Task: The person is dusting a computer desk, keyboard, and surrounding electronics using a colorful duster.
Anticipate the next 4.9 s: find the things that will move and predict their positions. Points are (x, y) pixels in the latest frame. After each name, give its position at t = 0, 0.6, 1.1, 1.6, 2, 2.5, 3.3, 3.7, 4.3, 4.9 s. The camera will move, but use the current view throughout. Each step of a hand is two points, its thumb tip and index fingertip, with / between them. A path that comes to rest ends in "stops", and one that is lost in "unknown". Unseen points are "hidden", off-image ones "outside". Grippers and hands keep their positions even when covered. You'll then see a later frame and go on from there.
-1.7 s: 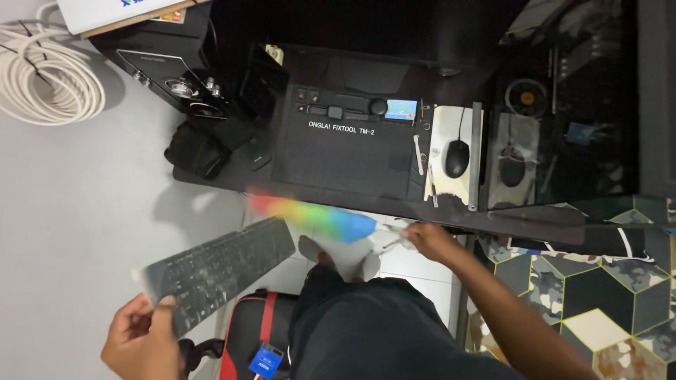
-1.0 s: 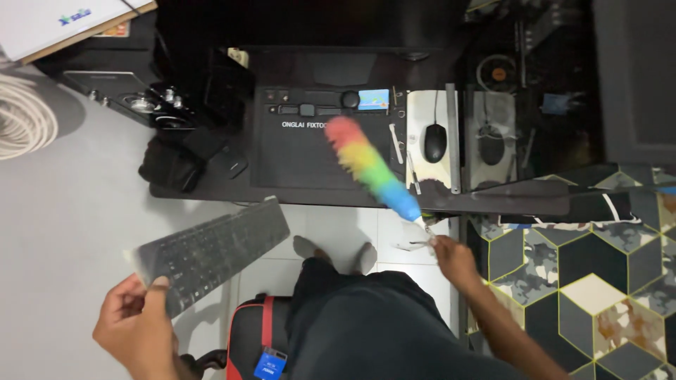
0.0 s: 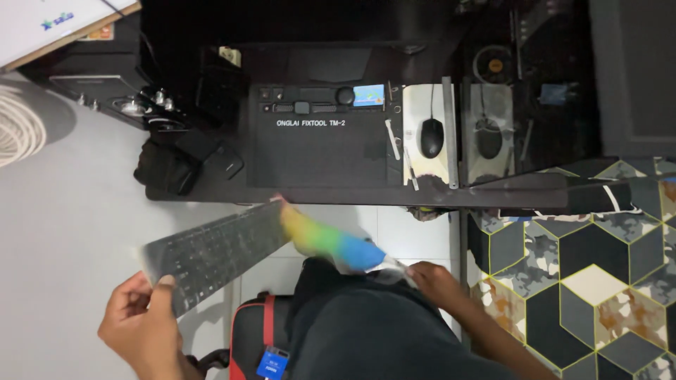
rainbow feather duster: (333, 242) (387, 212) (370, 207) (308, 253) (299, 229) (313, 149) (275, 233) (256, 229) (238, 254) (261, 236)
black keyboard: (219, 253) (212, 256) (211, 246) (185, 284) (184, 301) (194, 284) (192, 317) (183, 319) (163, 328) outside
left hand: (166, 281)/(152, 277) (157, 286)/(142, 283) (153, 277)/(132, 269) (133, 329)/(119, 328) (134, 345)/(119, 347) (138, 323)/(124, 322) (172, 366)/(169, 377) (178, 362)/(173, 372) outside outside
right hand: (416, 268)/(413, 265) (446, 287)/(445, 287) (434, 284)/(434, 286) (391, 260)/(391, 260) (378, 223)/(379, 225) (376, 204)/(377, 206) (346, 237)/(352, 239) (318, 225)/(319, 228) (295, 217)/(303, 217) (305, 203)/(311, 201)

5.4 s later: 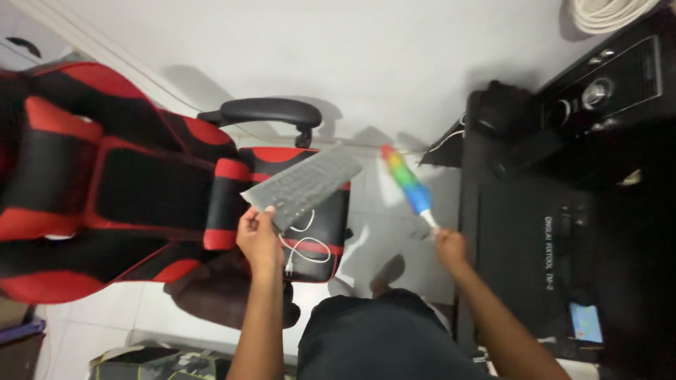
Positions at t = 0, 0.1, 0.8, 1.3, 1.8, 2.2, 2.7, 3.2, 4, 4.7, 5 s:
rainbow feather duster: (407, 182) (391, 162) (304, 224) (329, 225) (419, 206) (300, 226) (295, 221) (323, 224) (314, 203) (418, 186) (330, 204)
black keyboard: (304, 185) (305, 191) (314, 187) (319, 173) (305, 174) (308, 178) (310, 183) (311, 175) (310, 175) (296, 183) (275, 178)
left hand: (270, 210)/(261, 205) (264, 217)/(257, 212) (260, 216)/(255, 213) (264, 205)/(260, 209) (264, 201)/(260, 198) (269, 211)/(261, 201) (261, 219)/(255, 211) (262, 206)/(259, 203) (266, 205)/(259, 200) (254, 207)/(251, 203) (235, 212)/(233, 213)
right hand: (432, 231)/(432, 237) (432, 238)/(430, 238) (402, 270)/(404, 271) (411, 282)/(411, 281) (442, 280)/(443, 283) (392, 279)/(391, 274) (399, 266)/(399, 265) (410, 275)/(410, 271) (391, 273)/(388, 273) (433, 245)/(435, 253) (400, 258)/(403, 256)

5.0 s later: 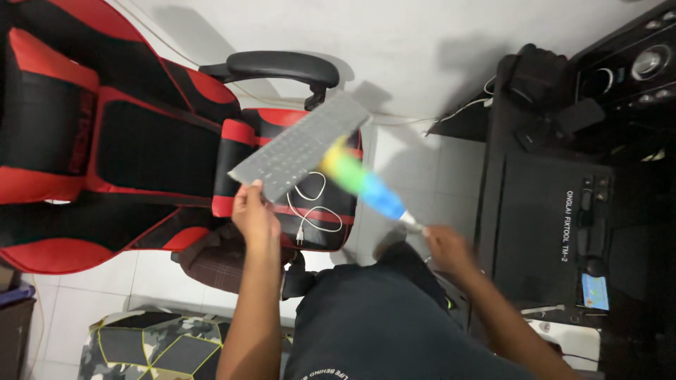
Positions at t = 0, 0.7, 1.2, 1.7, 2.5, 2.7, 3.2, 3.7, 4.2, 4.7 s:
rainbow feather duster: (354, 176) (392, 141) (332, 162) (311, 122) (296, 179) (279, 208) (315, 212) (395, 150) (381, 153) (383, 143)
black keyboard: (300, 147) (207, 197) (228, 209) (233, 224) (219, 251) (219, 257) (229, 239) (246, 207) (260, 183) (269, 167)
left hand: (257, 184)/(254, 185) (182, 245)/(181, 250) (209, 257)/(204, 262) (218, 268)/(217, 273) (214, 305)/(215, 307) (218, 313)/(220, 320) (217, 288)/(216, 291) (229, 254)/(227, 257) (245, 217)/(241, 218) (257, 206)/(257, 205)
right hand: (428, 234)/(428, 232) (420, 190)/(422, 195) (401, 170)/(402, 173) (369, 128)/(372, 135) (348, 191)/(352, 194) (336, 205)/(341, 208) (379, 190)/(381, 193) (434, 202)/(437, 207) (442, 187)/(446, 192) (445, 172)/(449, 175)

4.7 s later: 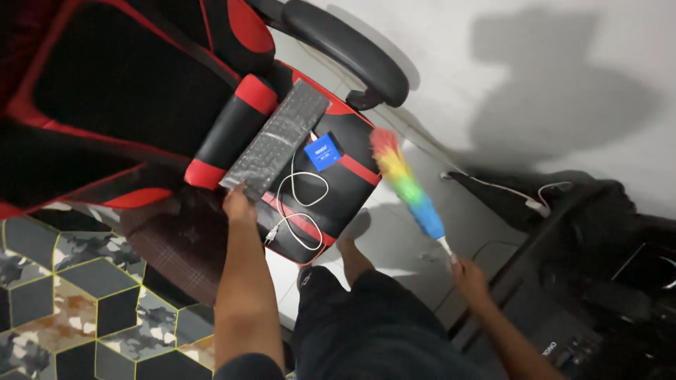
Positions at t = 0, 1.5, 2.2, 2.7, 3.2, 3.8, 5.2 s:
rainbow feather duster: (409, 190) (384, 251) (371, 194) (305, 264) (382, 200) (444, 252) (463, 366)
white USB cable: (301, 203) (307, 176) (287, 160) (291, 188) (291, 188) (291, 188) hidden
left hand: (242, 182)/(243, 180) (301, 183)/(296, 173) (275, 162)/(267, 159) (259, 215)/(258, 205) (261, 258)/(263, 251) (277, 260)/(278, 252) (518, 357)/(516, 353)
right hand: (454, 262)/(455, 263) (390, 334)/(389, 335) (392, 276)/(394, 279) (365, 311)/(368, 304) (388, 290)/(387, 294) (414, 351)/(415, 345) outside

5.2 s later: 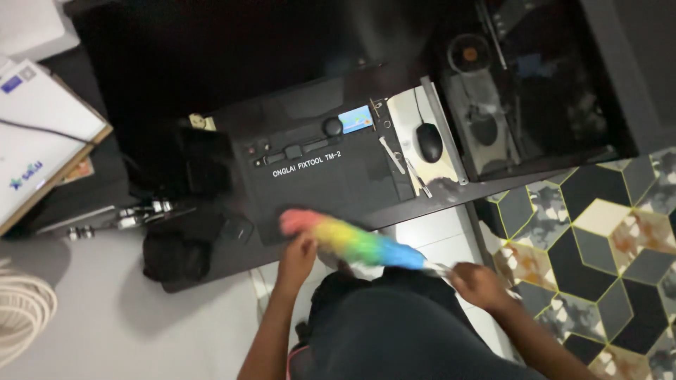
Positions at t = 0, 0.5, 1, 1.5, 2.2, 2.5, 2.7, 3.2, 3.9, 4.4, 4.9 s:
rainbow feather duster: (359, 244) (485, 220) (449, 207) (306, 199) (305, 194) stops
metal tweezers: (419, 180) (414, 186) (409, 191) (323, 261) (361, 191) (374, 169) (372, 162) (370, 162) (358, 170) (353, 175) (352, 178)
left hand: (314, 242)/(313, 239) (438, 179)/(425, 186) (411, 200)/(404, 204) (328, 273)/(331, 277) (361, 211)/(355, 213) (373, 191)/(365, 194) (370, 184)/(364, 188) (369, 185)/(363, 187) (357, 191)/(352, 194) (352, 196)/(346, 200) (353, 199)/(348, 201)
right hand: (451, 275)/(456, 279) (526, 319)/(524, 321) (525, 286)/(521, 284) (397, 204)/(398, 199) (404, 140)/(398, 133) (402, 134)/(397, 134) (405, 141)/(398, 136) (401, 149)/(400, 138) (402, 144)/(402, 139) (375, 108)/(374, 109) (363, 113)/(363, 109)

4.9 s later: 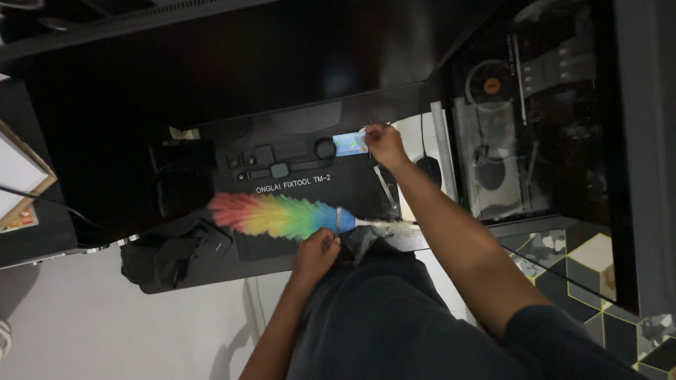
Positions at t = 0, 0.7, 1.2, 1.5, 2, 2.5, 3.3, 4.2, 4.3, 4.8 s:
rainbow feather duster: (290, 216) (290, 216) (290, 216) (290, 216) (290, 216) (290, 216) (292, 216) (340, 237) (399, 269) (457, 249)
metal tweezers: (338, 223) (338, 227) (342, 224) (347, 223) (343, 229) (339, 231) (351, 232) (326, 203) (337, 199) (364, 201)
flat white pry tool: (383, 186) (383, 186) (383, 186) (386, 181) (396, 172) (385, 154) stops
left hand: (337, 240)/(331, 241) (338, 245)/(332, 246) (340, 243)/(335, 244) (346, 240)/(339, 241) (341, 246)/(335, 246) (339, 247)/(334, 247) (350, 247)/(342, 247) (332, 212)/(325, 212) (341, 205)/(333, 206) (367, 213)/(359, 213)
right hand: (365, 137)/(365, 132) (358, 132)/(356, 128) (412, 153)/(409, 153) (386, 197)/(393, 189) (399, 176)/(398, 179) (391, 163)/(391, 162) (398, 237)/(399, 222) (437, 296)/(440, 291) (483, 353)/(491, 342) (498, 365)/(506, 358)

